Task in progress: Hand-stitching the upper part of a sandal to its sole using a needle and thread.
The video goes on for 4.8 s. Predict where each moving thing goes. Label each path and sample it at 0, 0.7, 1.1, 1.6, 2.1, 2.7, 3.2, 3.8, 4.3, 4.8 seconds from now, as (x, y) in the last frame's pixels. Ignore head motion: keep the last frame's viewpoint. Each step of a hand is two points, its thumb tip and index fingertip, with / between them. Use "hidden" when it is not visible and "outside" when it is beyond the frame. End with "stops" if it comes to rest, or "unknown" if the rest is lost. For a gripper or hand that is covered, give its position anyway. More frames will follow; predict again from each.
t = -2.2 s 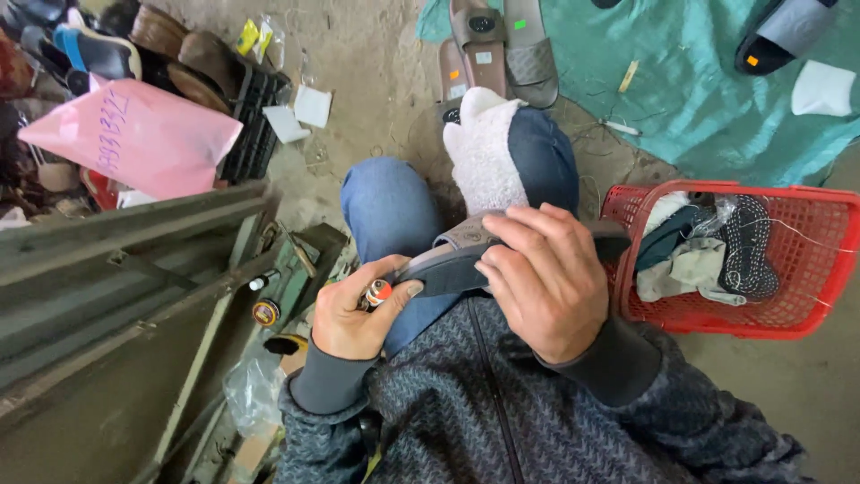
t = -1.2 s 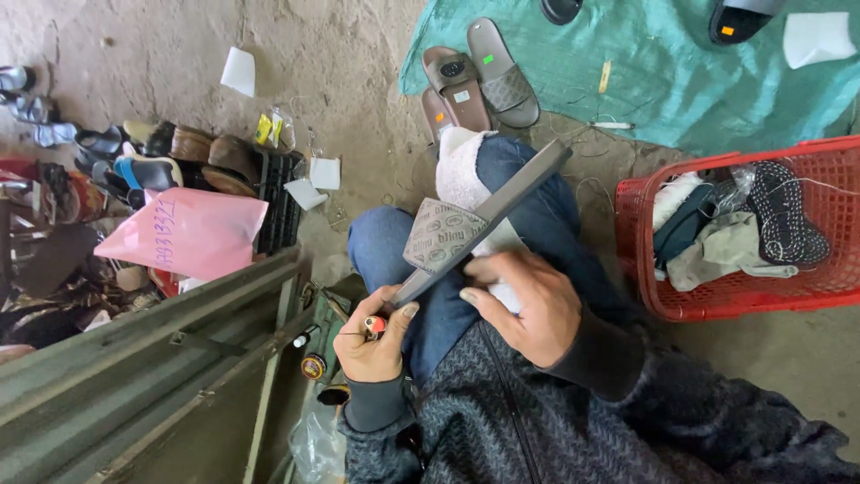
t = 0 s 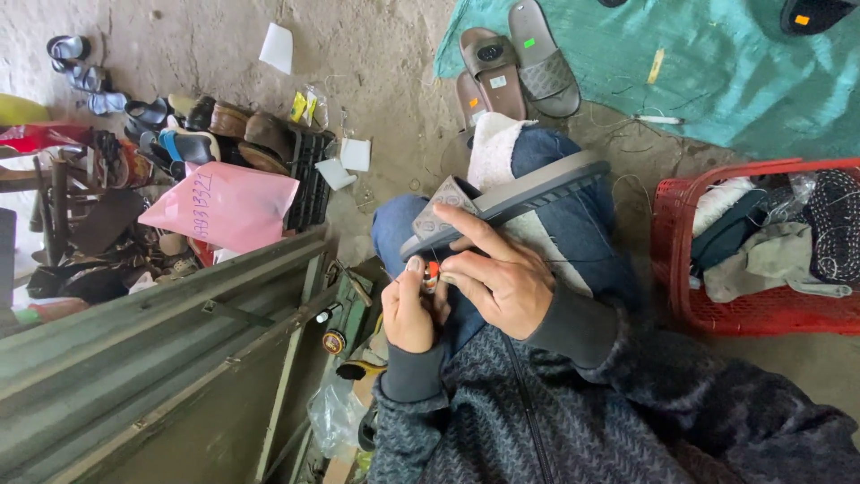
grey patterned slide sandal: (500, 204) (506, 203) (507, 205) (506, 207) (493, 212) (520, 217) (530, 210) stops
small lighter with red top: (430, 274) (430, 277) (432, 273) (434, 272) (400, 289) (422, 274) (443, 260) stops
thin dark sewing thread: (558, 255) (563, 255) (563, 256) (565, 255) (558, 227) (549, 189) (534, 193) (522, 187) stops
left hand: (410, 268)/(437, 287) (413, 269)/(441, 278) (412, 267)/(436, 281) (419, 268)/(442, 278) (429, 280)/(393, 245) (419, 265)/(451, 266) (457, 254)/(462, 240) (459, 254)/(456, 220) (455, 253)/(453, 222) (450, 251)/(451, 226)
right hand: (443, 270)/(442, 270) (448, 273)/(446, 272) (448, 275)/(446, 274) (449, 276)/(450, 277) (459, 273)/(459, 278) (564, 190)/(552, 197) (551, 198)/(544, 204) (542, 200)/(533, 204) (543, 203)/(534, 207) (544, 206)/(533, 211)

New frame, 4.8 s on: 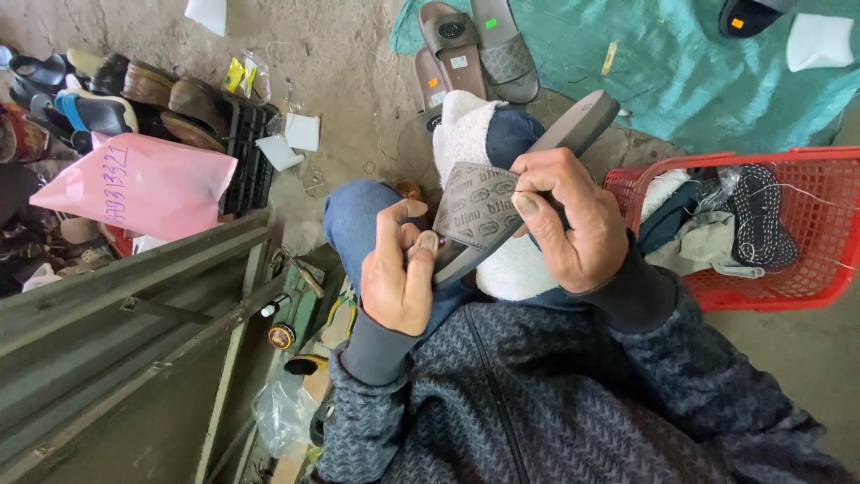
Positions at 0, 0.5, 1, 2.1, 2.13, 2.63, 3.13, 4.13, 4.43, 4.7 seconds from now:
grey patterned slide sandal: (516, 192) (520, 196) (505, 188) (483, 232) (486, 233) (507, 260) (464, 359) (586, 221) (564, 212) (563, 214)
small lighter with red top: (413, 249) (408, 247) (388, 276) (360, 321) (359, 327) (365, 320) (346, 288) (260, 281) (296, 296) (309, 296)
thin dark sewing thread: (503, 175) (515, 170) hidden (525, 250) (528, 251) (508, 284) (484, 323) hidden hidden hidden
left hand: (423, 240)/(422, 212) (392, 237)/(401, 219) (427, 270)/(413, 254) (399, 313)/(382, 289) (397, 313)/(383, 290) (389, 312)/(384, 281) (358, 296)/(361, 257) (277, 279)/(269, 274) (303, 291)/(297, 292) (309, 295)/(309, 295)
right hand: (529, 192)/(516, 197) (542, 192)/(532, 198) (512, 175)/(504, 189) (537, 280)/(512, 223) (539, 278)/(511, 222) (539, 283)/(513, 214) (501, 388)/(458, 366) (598, 252)/(628, 233) (584, 223)/(601, 201) (591, 223)/(588, 212)

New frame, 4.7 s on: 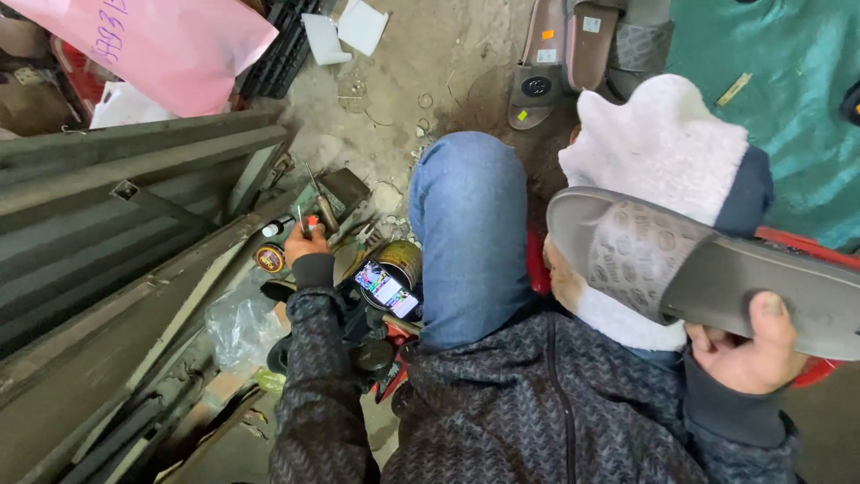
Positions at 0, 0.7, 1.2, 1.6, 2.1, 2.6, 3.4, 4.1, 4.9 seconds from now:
grey patterned slide sandal: (712, 273) (787, 321) (787, 322) (785, 320) (811, 320) (824, 322) (780, 434) (859, 432) outside
small lighter with red top: (313, 225) (330, 229) (346, 232) stops
wooden-handled stitching awl: (301, 226) (318, 188) (617, 285) (639, 286) (625, 292) (623, 292) (589, 285) (516, 278) hidden
left hand: (316, 224)/(314, 223) (359, 218)/(342, 189) (689, 355)/(725, 324) (729, 353)/(773, 321) (738, 345)/(792, 322) (732, 346)/(796, 322) (700, 343)/(749, 317) (676, 317)/(679, 289) (770, 302)/(772, 271)
right hand: (761, 304)/(736, 280) outside/(858, 311) outside/(851, 299) outside/(835, 302) outside/(859, 295) outside (751, 433)/(780, 362) (835, 409)/(857, 359) outside

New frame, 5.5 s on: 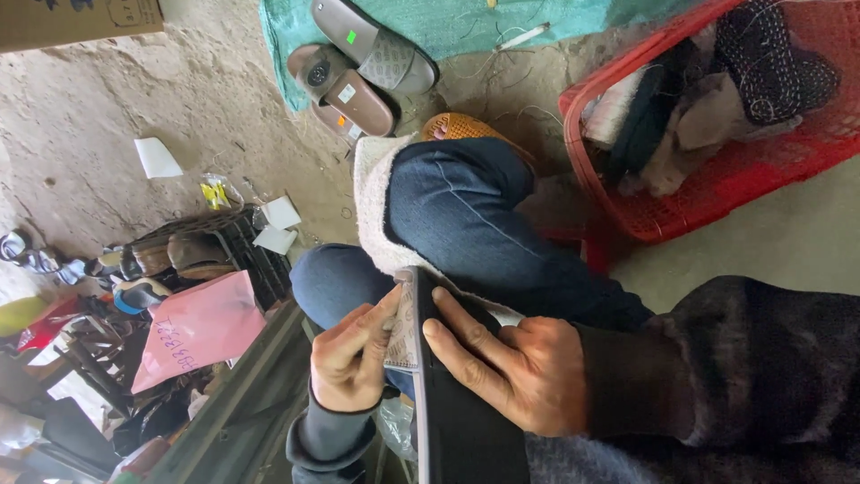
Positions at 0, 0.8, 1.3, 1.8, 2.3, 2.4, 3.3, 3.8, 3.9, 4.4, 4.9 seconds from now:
grey patterned slide sandal: (443, 390) (405, 413) (396, 401) (403, 393) stops
wooden-handled stitching awl: hidden (329, 373) (326, 370) (309, 385) stops
thin dark sewing thread: hidden hidden hidden hidden hidden (267, 392) (278, 375) (309, 332) (314, 328) (355, 300) (345, 325)
left hand: (385, 330)/(395, 292) (335, 378)/(334, 357) (335, 371)/(332, 353) (313, 402)/(283, 359) (198, 453)/(200, 442) (238, 424)/(243, 416) (273, 418)/(280, 407) (295, 339)/(301, 335) (291, 353)/(280, 333) (274, 378)/(278, 371) (302, 385)/(310, 377)
right hand: (473, 349)/(429, 326) (424, 388)/(365, 387) (413, 388)/(362, 386) outside outside (646, 41)/outside (330, 401)/(291, 370) (355, 379)/(348, 381) (356, 351)/(346, 348) (388, 278)/(383, 269) (395, 299)/(385, 299)

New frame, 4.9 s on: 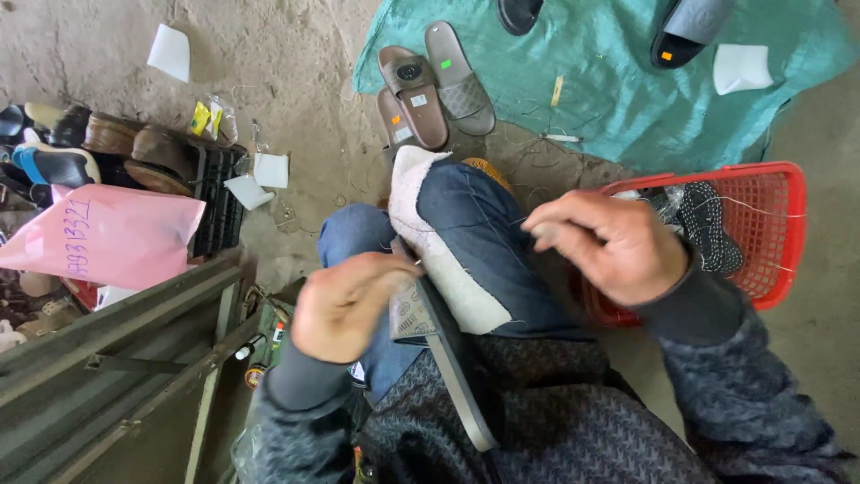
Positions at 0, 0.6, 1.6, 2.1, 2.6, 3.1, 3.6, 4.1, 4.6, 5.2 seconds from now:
wooden-handled stitching awl: (359, 297) (359, 297) (369, 288) (374, 284) (382, 282) (379, 291) (380, 291) (305, 338) (323, 309) (325, 323)
thin dark sewing thread: (484, 231) (532, 219) (407, 280) (419, 255) (420, 256) (406, 240) (405, 276) (355, 299) (381, 282) (367, 291)
left hand: (404, 274)/(419, 269) (380, 273)/(387, 269) (379, 278)/(382, 286) (376, 280)/(377, 275) (383, 286)/(388, 282) (401, 296)/(388, 284) (403, 307)/(377, 294) (331, 334)/(294, 361) (353, 293)/(361, 295) (331, 286)/(340, 283)
right hand: (541, 225)/(526, 225) (592, 205)/(592, 191) (431, 292)/(419, 289) (451, 265)/(428, 262) (442, 278)/(415, 255) (455, 271)/(393, 261) (450, 268)/(394, 266) (442, 299)/(388, 261) (523, 354)/(560, 343) (435, 362)/(435, 267)

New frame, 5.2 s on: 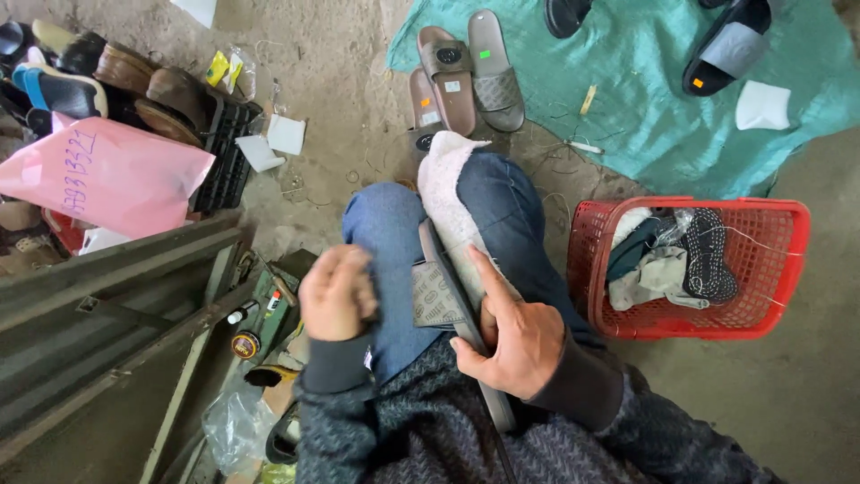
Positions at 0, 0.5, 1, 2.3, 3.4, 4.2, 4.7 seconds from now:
wooden-handled stitching awl: (352, 293) (236, 354) hidden (218, 398) (294, 378) (317, 349) (296, 382)
thin dark sewing thread: (396, 266) (453, 254) (505, 243) (404, 309) (487, 264) (476, 253) (398, 319)
left hand: (362, 256)/(370, 255) (212, 325)/(223, 319) (352, 277)/(364, 280) (234, 382)/(246, 392) (325, 355)/(323, 343) (335, 323)/(336, 322) (303, 375)/(313, 356)
right hand: (460, 345)/(475, 251) (449, 336)/(462, 271) (732, 227)/(739, 263) (478, 282)/(477, 284) (650, 273)/(646, 294) (505, 292)/(492, 277) (483, 285)/(483, 285)

